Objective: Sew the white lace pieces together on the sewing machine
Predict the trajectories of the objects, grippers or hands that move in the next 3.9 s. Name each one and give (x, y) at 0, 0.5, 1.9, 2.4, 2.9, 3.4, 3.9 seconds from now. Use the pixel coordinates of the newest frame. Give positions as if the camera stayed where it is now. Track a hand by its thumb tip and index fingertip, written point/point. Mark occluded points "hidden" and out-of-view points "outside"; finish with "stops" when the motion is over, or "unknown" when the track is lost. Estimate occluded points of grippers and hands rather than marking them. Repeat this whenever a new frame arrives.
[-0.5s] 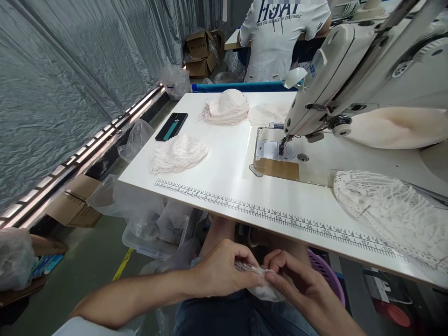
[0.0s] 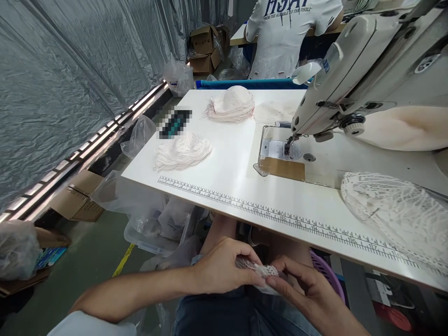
pinned white lace piece: (262, 275) (262, 274) (264, 279) (261, 277) (263, 278) (264, 271) (254, 172)
left hand: (270, 286)/(264, 272) (269, 281)/(261, 272) (270, 278)/(261, 272) (263, 274)/(264, 273) (264, 275)/(267, 277) (268, 262)/(265, 266) (282, 155)/(276, 157)
right hand: (264, 275)/(268, 284) (268, 272)/(273, 283) (269, 274)/(272, 284) (267, 275)/(271, 284) (266, 276)/(269, 285) (266, 267)/(273, 279) (300, 172)/(303, 183)

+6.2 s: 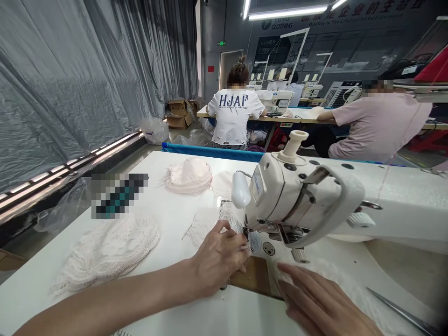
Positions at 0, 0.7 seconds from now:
left hand: (252, 263)/(243, 258) (247, 248)/(247, 253)
right hand: (286, 299)/(272, 277) (273, 262)/(258, 259)

